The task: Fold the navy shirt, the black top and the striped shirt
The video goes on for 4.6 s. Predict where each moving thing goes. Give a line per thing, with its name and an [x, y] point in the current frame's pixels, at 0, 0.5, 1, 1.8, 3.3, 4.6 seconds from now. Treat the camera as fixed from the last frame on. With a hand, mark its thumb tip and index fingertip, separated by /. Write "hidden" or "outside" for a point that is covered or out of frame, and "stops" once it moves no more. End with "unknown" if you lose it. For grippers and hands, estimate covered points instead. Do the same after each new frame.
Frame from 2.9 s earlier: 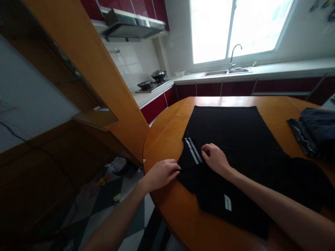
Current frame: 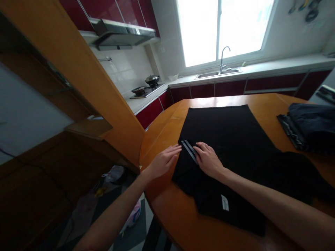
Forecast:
black polo shirt: [230, 155] [231, 153] [228, 152] [228, 152] [228, 153] [217, 151]
left hand: [178, 157]/[186, 152] [194, 138]/[197, 134] [194, 138]/[197, 134] [190, 136]/[191, 136] [186, 141]/[186, 140] [207, 158]/[214, 148]
right hand: [197, 154]/[193, 148] [192, 162]/[189, 151] [183, 210]/[172, 185] [182, 197]/[172, 187] [184, 204]/[174, 190] [310, 164]/[305, 160]

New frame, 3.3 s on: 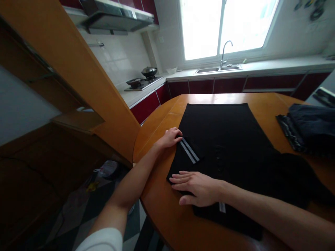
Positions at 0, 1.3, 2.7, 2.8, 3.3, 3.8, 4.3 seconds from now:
black polo shirt: [227, 153] [218, 149] [217, 146] [219, 147] [216, 147] [220, 146] [222, 147]
left hand: [183, 138]/[183, 137] [204, 157]/[211, 147] [265, 163]/[260, 144] [261, 163]/[261, 146] [245, 154]/[253, 147] [281, 202]/[296, 202] [297, 210]/[297, 211]
right hand: [180, 207]/[169, 191] [308, 166]/[303, 162] [275, 146]/[268, 142] [272, 146]/[265, 141] [268, 141]/[266, 145] [264, 143]/[265, 144] [262, 143]/[265, 145]

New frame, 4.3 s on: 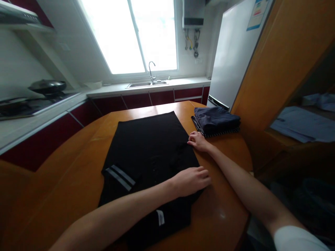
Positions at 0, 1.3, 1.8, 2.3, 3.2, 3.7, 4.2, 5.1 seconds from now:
left hand: [207, 185]/[208, 186] [135, 144]/[139, 144] [137, 158]/[139, 154] [138, 158]/[140, 154] [140, 165]/[131, 156] [140, 164]/[133, 156] unknown
right hand: [188, 142]/[189, 143] [180, 148]/[180, 139] [170, 165]/[176, 149] [176, 150]/[180, 140] [171, 159]/[175, 146] [177, 152]/[180, 142] [174, 155]/[175, 146] [169, 160]/[167, 149]

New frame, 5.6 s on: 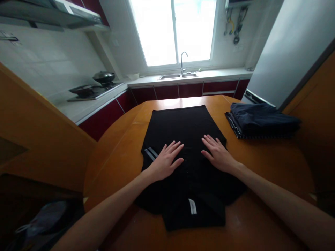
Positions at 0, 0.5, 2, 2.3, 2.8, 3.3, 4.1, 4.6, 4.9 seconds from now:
left hand: [182, 159]/[184, 145] [169, 147]/[164, 140] [169, 147]/[164, 140] unknown

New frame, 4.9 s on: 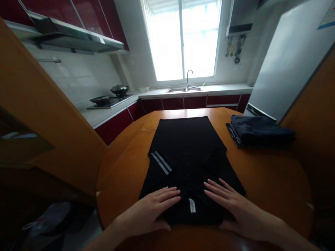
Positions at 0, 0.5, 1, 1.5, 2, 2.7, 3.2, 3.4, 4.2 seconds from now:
left hand: [168, 233]/[183, 199] [171, 212]/[181, 198] [171, 193]/[175, 190] [172, 178]/[174, 173] [191, 200]/[194, 177] [176, 208]/[180, 181] [188, 217]/[195, 187] [188, 218]/[195, 188] [169, 219]/[175, 189]
right hand: [225, 227]/[205, 193] [219, 217]/[204, 200] [213, 193]/[207, 186] [212, 178]/[208, 169] [198, 193]/[191, 175] [208, 204]/[204, 178] [200, 214]/[192, 185] [199, 218]/[191, 186] [216, 206]/[213, 181]

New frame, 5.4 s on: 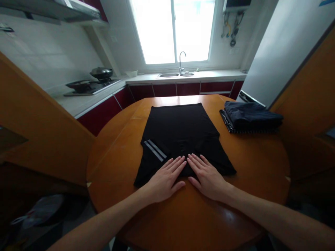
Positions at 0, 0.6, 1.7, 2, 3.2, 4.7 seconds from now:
black polo shirt: [180, 139] [180, 139] [181, 140] [181, 140] [182, 153] [181, 136]
left hand: [186, 183]/[189, 162] [172, 171]/[184, 161] [141, 183]/[154, 179] [143, 185]/[155, 181] [128, 194]/[135, 192] [153, 129]/[153, 132]
right hand: [191, 177]/[186, 159] [201, 169]/[188, 161] [232, 170]/[220, 171] [231, 171]/[221, 170] [246, 182]/[239, 180] [205, 126]/[206, 128]

